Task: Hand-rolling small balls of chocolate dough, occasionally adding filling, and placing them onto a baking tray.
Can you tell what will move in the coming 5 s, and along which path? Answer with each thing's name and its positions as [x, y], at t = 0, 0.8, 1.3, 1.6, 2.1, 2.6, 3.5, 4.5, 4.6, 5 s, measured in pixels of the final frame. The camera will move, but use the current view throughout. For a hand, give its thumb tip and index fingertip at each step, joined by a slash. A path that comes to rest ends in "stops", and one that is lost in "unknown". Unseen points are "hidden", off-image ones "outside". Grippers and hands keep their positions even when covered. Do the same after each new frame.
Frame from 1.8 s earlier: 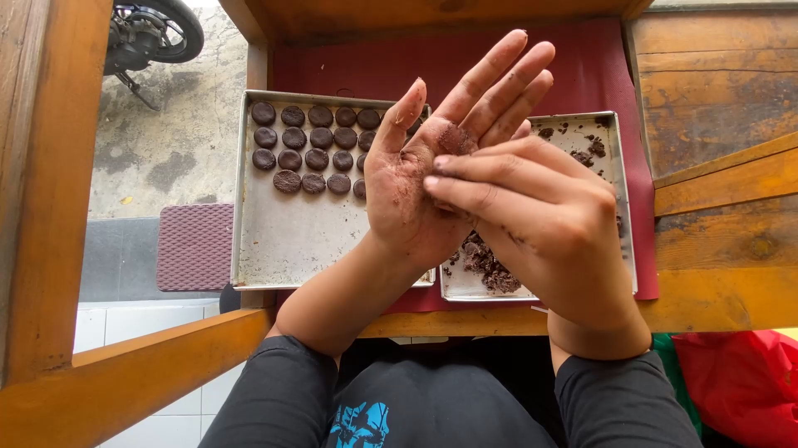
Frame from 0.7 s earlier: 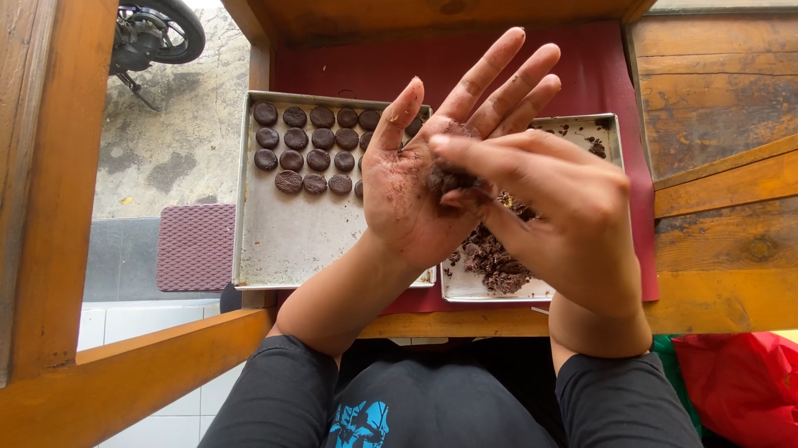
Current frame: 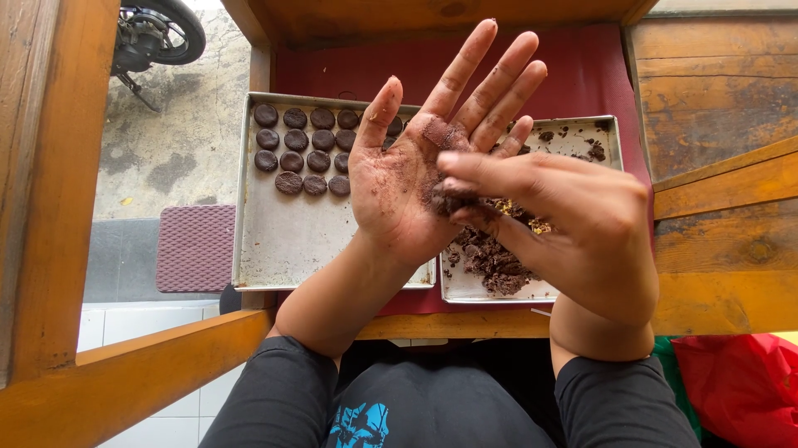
small chocolate dough ball: [449, 197] [442, 194] [437, 192] [426, 204] [434, 200] [434, 200] [436, 195] [450, 191] [456, 185] [457, 179]
left hand: [397, 80]/[490, 28] [397, 73]/[497, 23] [419, 79]/[519, 41] [417, 81]/[516, 41] [409, 82]/[501, 29] [406, 84]/[497, 29] [413, 86]/[497, 36] [429, 86]/[515, 40] [437, 89]/[524, 48] [444, 91]/[528, 51]
right hand: [455, 198]/[454, 166] [463, 289]/[418, 221] [483, 203]/[435, 140] [453, 244]/[413, 179] [467, 199]/[429, 190] [472, 203]/[420, 182] [468, 194]/[431, 180] [477, 172]/[451, 172] [478, 163]/[457, 156] [478, 162]/[447, 137]

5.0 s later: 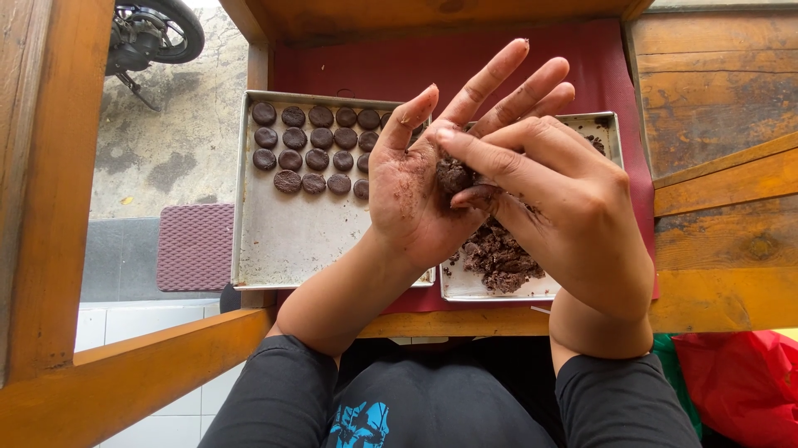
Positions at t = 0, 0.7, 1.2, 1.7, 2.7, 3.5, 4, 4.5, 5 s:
small chocolate dough ball: [454, 177] [450, 185] [449, 186] [439, 184] [445, 175] [440, 167] [437, 181] [434, 197] [442, 192]
left hand: [440, 88]/[525, 47] [429, 89]/[513, 46] [417, 84]/[502, 35] [414, 83]/[497, 35] [422, 86]/[502, 39] [420, 85]/[498, 35] [423, 82]/[514, 39] [415, 80]/[509, 38] [427, 84]/[510, 42]
right hand: [476, 159]/[444, 135] [488, 175]/[450, 181] [472, 183]/[452, 186] [454, 185]/[435, 190] [462, 169]/[451, 175] [572, 99]/[563, 89] [458, 207]/[410, 153] [465, 209]/[419, 161] [451, 199]/[418, 185]

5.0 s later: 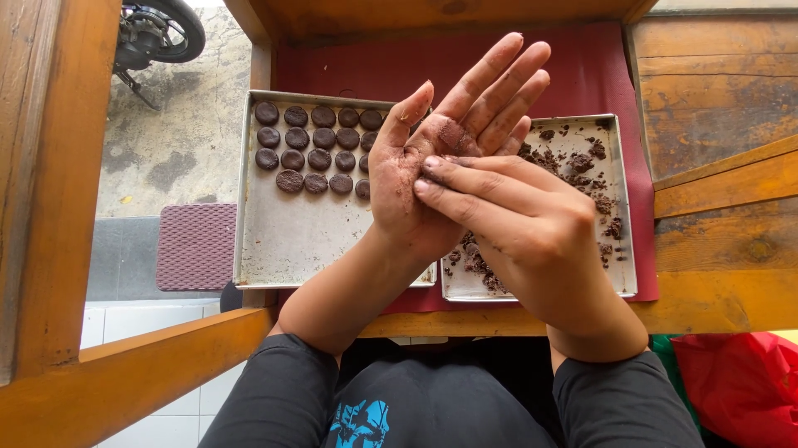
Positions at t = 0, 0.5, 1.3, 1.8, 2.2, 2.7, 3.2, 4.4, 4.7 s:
left hand: [432, 84]/[514, 43] [432, 86]/[515, 42] [443, 86]/[532, 48] [452, 93]/[546, 54] [455, 95]/[553, 61] [448, 90]/[535, 53] [428, 85]/[523, 40] [426, 85]/[524, 37] [432, 86]/[525, 44]
right hand: [455, 198]/[422, 184] [478, 181]/[435, 159] [500, 183]/[463, 140] [473, 182]/[471, 170] [462, 197]/[435, 193] [445, 219]/[434, 169] [440, 207]/[435, 193] [488, 183]/[450, 172] [453, 205]/[425, 193]

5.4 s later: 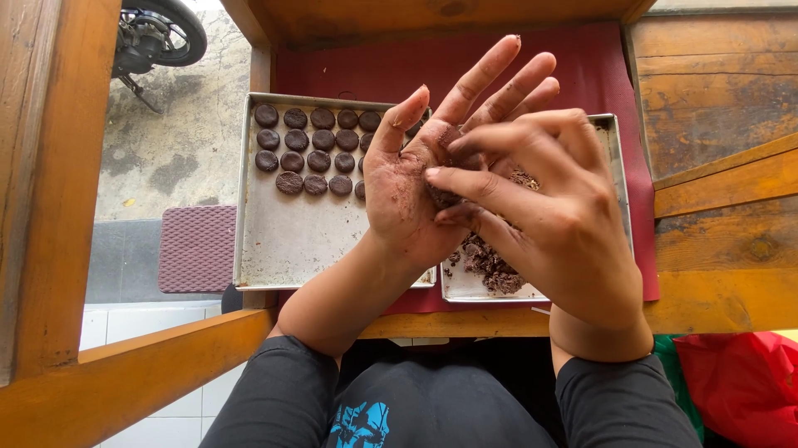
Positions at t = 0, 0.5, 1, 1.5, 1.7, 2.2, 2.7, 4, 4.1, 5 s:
left hand: [427, 89]/[514, 45] [418, 90]/[507, 39] [419, 73]/[494, 34] [402, 80]/[497, 35] [391, 83]/[485, 30] [404, 83]/[491, 33] [394, 82]/[486, 24] [425, 85]/[531, 53] [428, 87]/[533, 56] [428, 74]/[521, 46]
right hand: [442, 191]/[432, 173] [454, 182]/[441, 180] [484, 178]/[518, 111] [459, 189]/[434, 191] [451, 200]/[435, 184] [443, 186]/[439, 181] [462, 192]/[435, 134] [482, 217]/[438, 153] [460, 302]/[409, 243] [492, 204]/[446, 152]

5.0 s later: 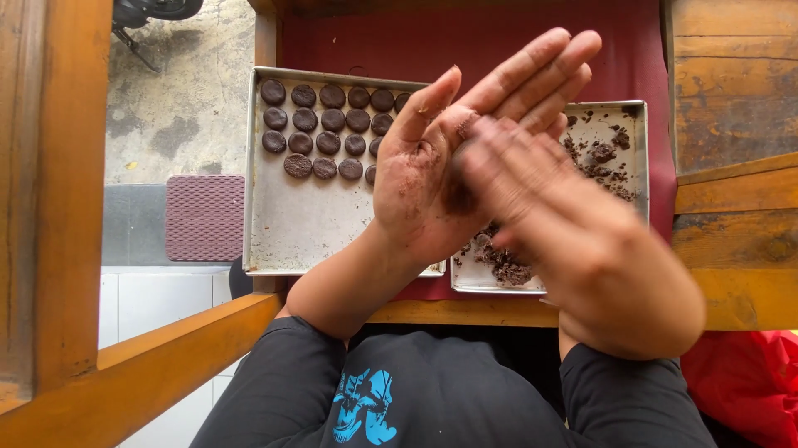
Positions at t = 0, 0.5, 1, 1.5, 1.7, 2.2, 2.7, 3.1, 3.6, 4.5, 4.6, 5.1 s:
small chocolate dough ball: [463, 193] [449, 187] [468, 156] [454, 171] [452, 168] [457, 181] [453, 185] [449, 189] [490, 121] [496, 125] [493, 134] [481, 175]
left hand: [458, 74]/[560, 38] [464, 66]/[560, 44] [474, 51]/[578, 41] [456, 44]/[562, 27] [462, 53]/[572, 36] [461, 56]/[575, 38] [481, 64]/[588, 50] [471, 59]/[571, 47] [468, 51]/[579, 46] [464, 50]/[576, 37] [468, 55]/[584, 47] [458, 93]/[564, 67]
right hand: [517, 216]/[473, 160] [489, 286]/[447, 230] [508, 199]/[489, 125] [509, 241]/[463, 195] [484, 243]/[459, 178] [510, 243]/[476, 187] [466, 291]/[433, 232] [481, 293]/[437, 238] [507, 167]/[496, 99] [535, 192]/[519, 124] [524, 208]/[487, 153] [521, 245]/[496, 201]

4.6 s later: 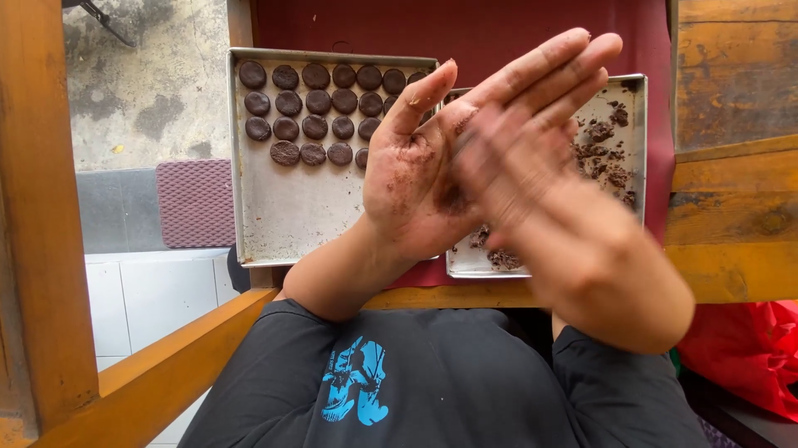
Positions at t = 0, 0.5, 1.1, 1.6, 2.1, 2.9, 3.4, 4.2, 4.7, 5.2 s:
small chocolate dough ball: [483, 137] [471, 181] [462, 177] [444, 201] [452, 201] [453, 218] [441, 219] [447, 212] [444, 212] [445, 234]
left hand: [452, 64]/[580, 40] [443, 102]/[557, 62] [419, 119]/[524, 86] [429, 123]/[526, 98] [430, 125]/[530, 93] [445, 137]/[535, 112] [422, 140]/[528, 112] [426, 138]/[520, 110] [424, 135]/[515, 114] [429, 140]/[516, 103]
right hand: [516, 210]/[476, 163] [514, 246]/[486, 211] [475, 265]/[485, 178] [433, 312]/[431, 225] [479, 301]/[470, 186] [508, 325]/[485, 207] [469, 295]/[447, 200] [445, 287]/[429, 205] [442, 280]/[432, 199] [452, 240]/[449, 223]

